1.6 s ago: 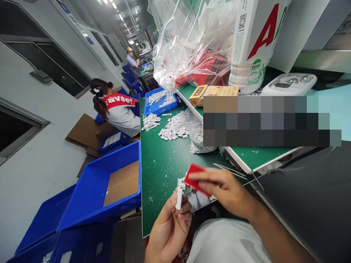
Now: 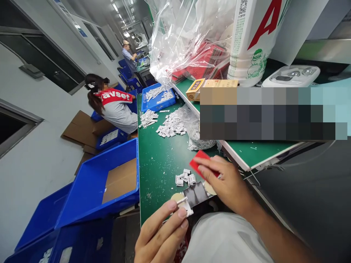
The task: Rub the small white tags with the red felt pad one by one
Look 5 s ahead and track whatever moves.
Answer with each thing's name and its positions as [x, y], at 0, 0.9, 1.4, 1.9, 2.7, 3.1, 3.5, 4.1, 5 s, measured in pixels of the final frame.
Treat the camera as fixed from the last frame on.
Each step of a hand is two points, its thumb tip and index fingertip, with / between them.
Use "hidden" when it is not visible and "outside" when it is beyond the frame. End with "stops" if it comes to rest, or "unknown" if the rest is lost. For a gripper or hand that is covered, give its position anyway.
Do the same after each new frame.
red felt pad: [205, 165] [201, 201] [205, 191] [203, 188] [200, 183] [213, 221] [217, 218] [222, 210] [218, 197]
small white tag: [184, 206] [180, 206] [178, 200] [184, 204] [174, 197] [176, 178] hidden hidden hidden
left hand: [187, 229]/[182, 227] [180, 207]/[175, 206] [178, 215]/[178, 222] [182, 224]/[185, 226] [170, 196]/[169, 187] [175, 177]/[175, 171] [178, 123]/[176, 117] [189, 171]/[187, 167] [183, 177]/[183, 177]
right hand: [200, 173]/[193, 167] [192, 184]/[183, 180] [200, 189]/[186, 182] unknown

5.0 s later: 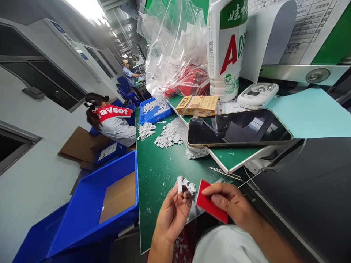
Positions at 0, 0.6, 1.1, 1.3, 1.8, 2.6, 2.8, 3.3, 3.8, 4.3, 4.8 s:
red felt pad: [212, 202] [202, 185] [190, 186] [186, 197] [194, 177] [203, 177] [201, 176] [194, 185] [195, 186] [196, 187] [197, 175]
small white tag: [180, 184] [172, 192] [176, 197] [172, 206] [166, 207] [176, 211] [177, 211] [184, 220] [174, 209] [176, 212] [173, 215]
left hand: [180, 185]/[181, 186] [175, 196]/[164, 184] [179, 205]/[153, 200] [176, 206]/[163, 203] [170, 212]/[162, 209] [176, 215]/[169, 213] [176, 217]/[170, 214] [181, 220]/[176, 217] [174, 229]/[171, 229] [174, 235]/[175, 231] unknown
right hand: [211, 195]/[202, 194] [202, 182]/[194, 176] [190, 193]/[181, 185] [187, 190]/[180, 181] [190, 190]/[182, 182] [196, 189]/[187, 183] [195, 189]/[186, 183] [189, 189]/[179, 185] outside [190, 185]/[181, 176] [191, 175]/[185, 166]

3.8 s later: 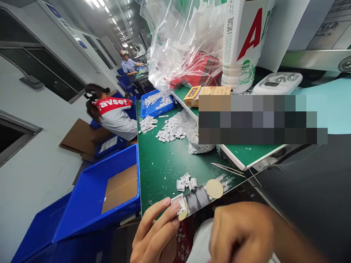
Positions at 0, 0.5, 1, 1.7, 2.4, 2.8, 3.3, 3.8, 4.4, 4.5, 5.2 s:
red felt pad: [203, 181] [204, 182] [203, 170] [193, 199] [200, 183] [207, 205] [224, 181] [217, 182] [217, 183] [216, 183] [201, 199]
small white tag: [179, 203] [181, 207] [179, 209] [175, 211] [173, 202] [187, 194] hidden hidden hidden hidden hidden
small white tag: hidden hidden hidden hidden hidden hidden hidden hidden [182, 168] [180, 163] [187, 195]
right hand: outside [197, 180]/[188, 171] [198, 169]/[191, 160] [192, 188]/[184, 180] [203, 179]/[193, 177] [207, 194]/[194, 186] [223, 180]/[215, 177] [217, 179]/[208, 178] [216, 179]/[208, 178] [216, 178]/[208, 177] [207, 194]/[195, 187]

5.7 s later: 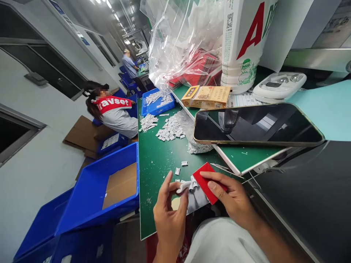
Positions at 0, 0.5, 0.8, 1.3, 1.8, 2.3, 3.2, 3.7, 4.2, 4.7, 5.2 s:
red felt pad: [210, 183] [204, 175] [201, 195] [217, 184] [211, 225] [213, 181] [209, 179] [210, 199] [203, 189] [197, 180] [204, 185]
small white tag: [184, 186] [186, 197] [185, 207] [170, 206] [179, 201] [184, 205] [190, 218] [181, 209] [179, 207] [180, 223] [171, 206]
left hand: [185, 192]/[173, 177] [186, 202]/[166, 192] [188, 207]/[168, 214] [174, 206]/[164, 197] [182, 205]/[175, 195] [186, 210]/[178, 208] [188, 221]/[184, 213] [180, 218]/[180, 220] [179, 217]/[178, 216] [174, 250]/[176, 238] [174, 206]/[164, 212]
right hand: [210, 186]/[201, 177] [200, 191]/[190, 180] [198, 190]/[190, 177] [215, 177]/[209, 167] [217, 214]/[201, 209] [206, 197]/[195, 185] [203, 199]/[191, 188] [211, 202]/[191, 189] unknown

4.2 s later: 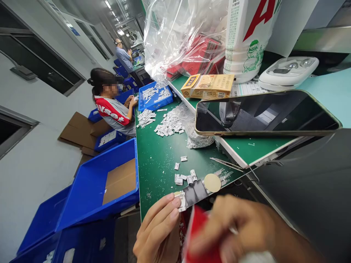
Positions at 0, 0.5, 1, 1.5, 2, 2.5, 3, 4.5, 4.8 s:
red felt pad: [205, 182] [198, 174] [205, 179] [207, 247] [221, 208] [228, 200] [219, 196] [202, 184] [202, 188]
small white tag: [180, 201] [181, 217] [172, 201] [177, 195] [174, 141] hidden hidden hidden hidden
small white tag: [184, 159] [184, 159] [184, 159] [184, 159] [184, 159] [185, 157] [190, 174] [184, 194] [177, 198]
left hand: [180, 211]/[179, 210] [176, 244]/[178, 232] [175, 200]/[165, 207] [176, 199]/[171, 190] [176, 139]/[172, 138] [184, 149]/[183, 147] [190, 168]/[191, 165] [187, 196]/[169, 196] [180, 195]/[164, 190]

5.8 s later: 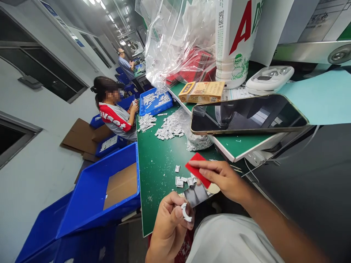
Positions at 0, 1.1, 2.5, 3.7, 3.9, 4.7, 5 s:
red felt pad: [201, 169] [201, 208] [196, 201] [214, 236] [194, 185] [229, 179] [224, 179]
small white tag: [186, 213] [181, 200] [186, 216] [180, 198] [184, 199] hidden hidden
left hand: [182, 208]/[182, 210] [182, 208]/[175, 222] [180, 224]/[168, 231] [176, 196]/[177, 183] [181, 196]/[184, 189] [180, 142]/[178, 140] [197, 175]/[194, 171]
right hand: [200, 181]/[188, 175] [200, 191]/[187, 182] [192, 194]/[182, 188] [223, 252]/[192, 257] [198, 192]/[182, 185] [229, 173]/[221, 172] [222, 174]/[215, 172]

